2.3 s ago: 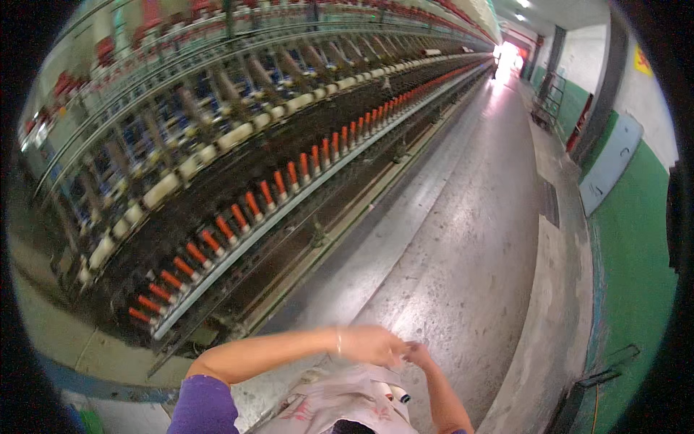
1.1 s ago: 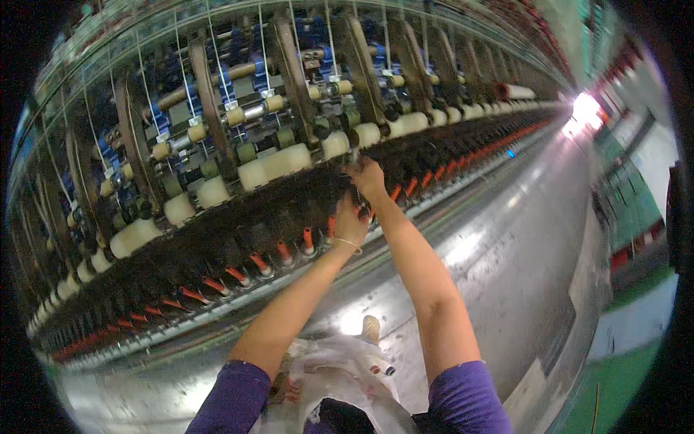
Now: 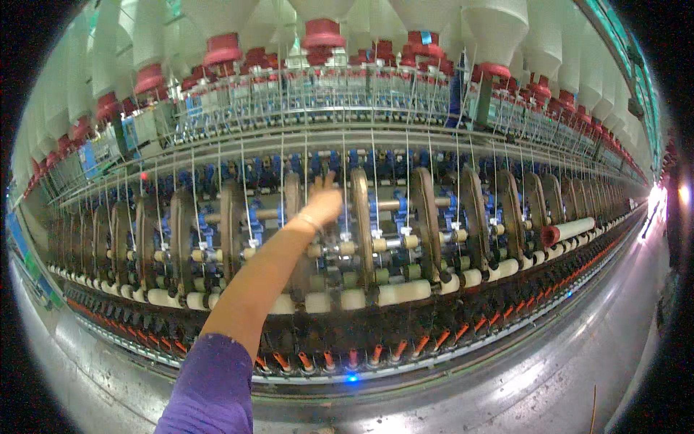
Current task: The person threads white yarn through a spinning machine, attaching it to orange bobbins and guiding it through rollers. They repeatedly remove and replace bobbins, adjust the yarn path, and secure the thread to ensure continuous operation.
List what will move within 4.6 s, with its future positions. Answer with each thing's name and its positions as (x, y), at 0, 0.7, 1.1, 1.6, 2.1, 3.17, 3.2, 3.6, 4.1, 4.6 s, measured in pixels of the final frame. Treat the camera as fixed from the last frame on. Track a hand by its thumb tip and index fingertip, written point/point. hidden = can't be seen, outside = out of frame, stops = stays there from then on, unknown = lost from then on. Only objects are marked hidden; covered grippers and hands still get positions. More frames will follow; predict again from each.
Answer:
orange bobbin with white yarn: (354, 359) (354, 359) (354, 359) (351, 354) (330, 390) (304, 406) (303, 405) (322, 394) (322, 396) (311, 415)
left hand: (329, 204)/(331, 193) (312, 260)/(311, 257) (346, 271)/(338, 265) (358, 366)/(348, 347) (290, 341)/(311, 361) (262, 371)/(280, 377) (262, 370)/(280, 377) (285, 360)/(302, 364) (289, 373)/(301, 376) (324, 403)/(326, 406)
right hand: (389, 366)/(394, 359) (367, 322)/(372, 315) (383, 415)/(386, 409) outside (378, 410)/(377, 409) (365, 370)/(358, 374) (365, 381)/(357, 384) (357, 409)/(350, 406) (339, 415)/(341, 409) (341, 422)/(339, 418)

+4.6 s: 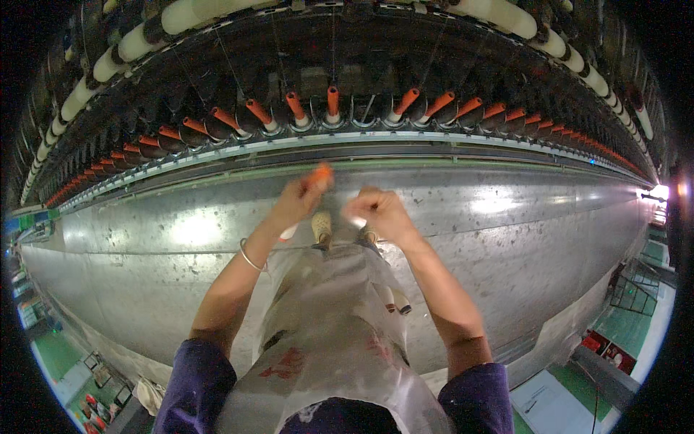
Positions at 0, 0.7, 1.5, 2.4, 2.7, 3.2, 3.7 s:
orange bobbin with white yarn: (307, 197) (158, 213) (366, 75) (371, 102) (370, 110) stops
left hand: (326, 181)/(327, 183) (153, 187)/(160, 191) (378, 80)/(366, 70) (372, 86)/(371, 70) (379, 34)/(383, 40) (400, 83)/(385, 77) (391, 24)/(378, 26)
right hand: (349, 213)/(346, 207) (373, 157)/(373, 151) (432, 64)/(427, 63) (396, 99)/(402, 100) outside outside (410, 65)/(392, 49)

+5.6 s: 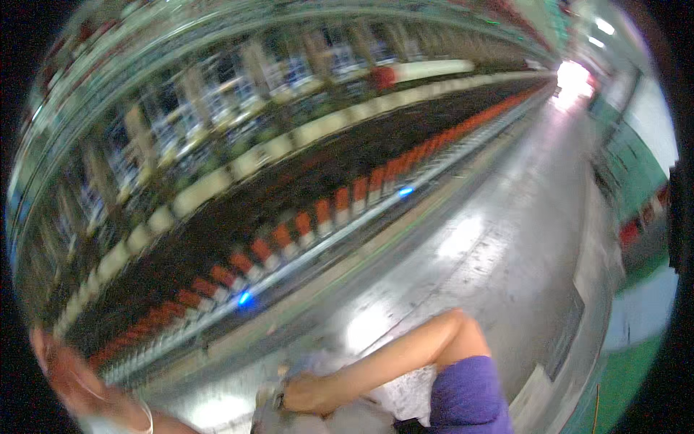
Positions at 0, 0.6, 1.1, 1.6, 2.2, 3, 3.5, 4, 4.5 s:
right hand: (312, 411)/(292, 402) (191, 223)/(185, 228) (178, 227)/(177, 235) (184, 238)/(181, 240) (199, 225)/(198, 232) (192, 234)/(194, 242) (228, 307)/(224, 306) (283, 408)/(274, 395) (265, 340)/(266, 339)

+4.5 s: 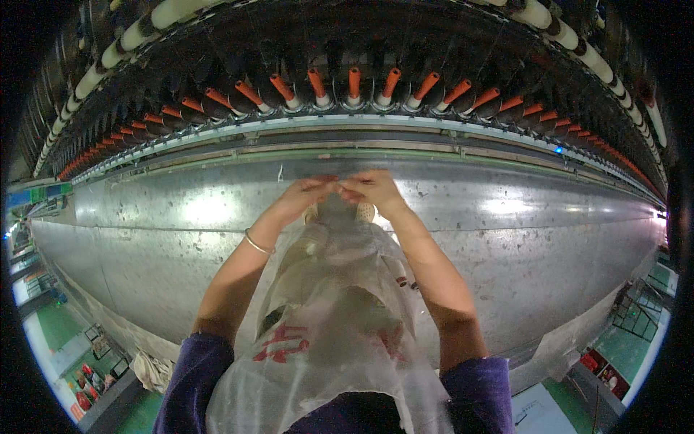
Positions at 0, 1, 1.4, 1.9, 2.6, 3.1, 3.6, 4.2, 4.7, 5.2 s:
orange bobbin with white yarn: (355, 87) (355, 87) (321, 97) (258, 129) (256, 190) (169, 178) (185, 161) (361, 83) (354, 91) (354, 91)
left hand: (325, 184)/(331, 176) (326, 110)/(331, 88) (254, 31)/(294, 62) (206, 98)/(233, 96) (271, 186)/(274, 196) (170, 152)/(181, 157) (185, 138)/(195, 140) (361, 84)/(349, 75) (344, 108)/(344, 102) (362, 34)/(356, 45)
right hand: (350, 189)/(347, 186) (439, 219)/(444, 211) (399, 183)/(397, 174) (326, 161)/(324, 151) (386, 128)/(388, 128) (361, 124)/(364, 117) (373, 108)/(374, 110) outside (387, 81)/(389, 88) outside

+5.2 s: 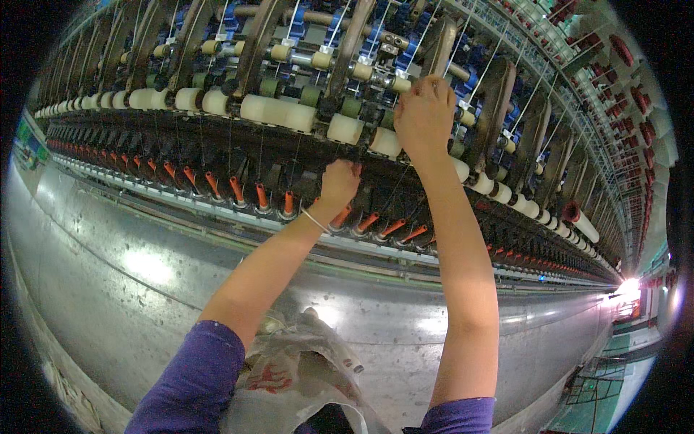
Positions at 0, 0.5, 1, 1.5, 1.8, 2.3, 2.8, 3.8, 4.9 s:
left hand: (360, 175)/(352, 181) (376, 174)/(371, 171) (205, 320)/(205, 316) (121, 317)/(124, 320) (71, 212)/(70, 207) (48, 97)/(49, 89) (108, 38)/(114, 33) (29, 165)/(46, 132) unknown
right hand: (403, 105)/(403, 108) (397, 113)/(396, 117) (414, 108)/(421, 105) (61, 156)/(60, 120) unknown

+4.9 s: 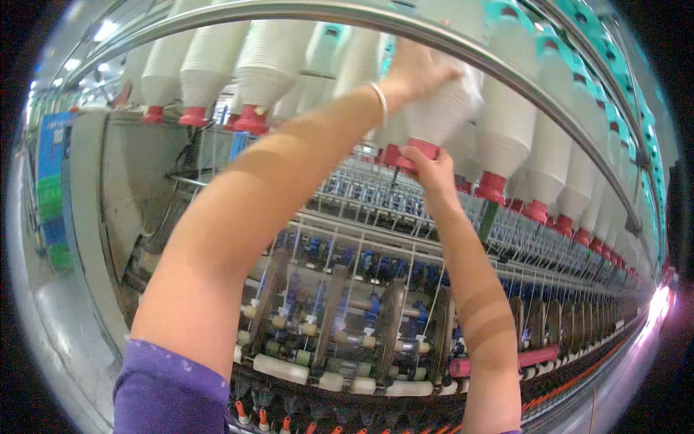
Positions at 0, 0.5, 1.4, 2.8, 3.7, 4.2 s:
full white roving bobbin on pink tube: (442, 87) (416, 93) (416, 93) hidden hidden hidden
left hand: (457, 76)/(442, 30) (399, 128)/(394, 135) (382, 243)/(382, 244) (315, 399)/(318, 408) outside outside
right hand: (408, 145)/(412, 147) (401, 235)/(403, 234) (378, 228)/(384, 232) (374, 304)/(376, 303) (404, 327)/(401, 317) outside

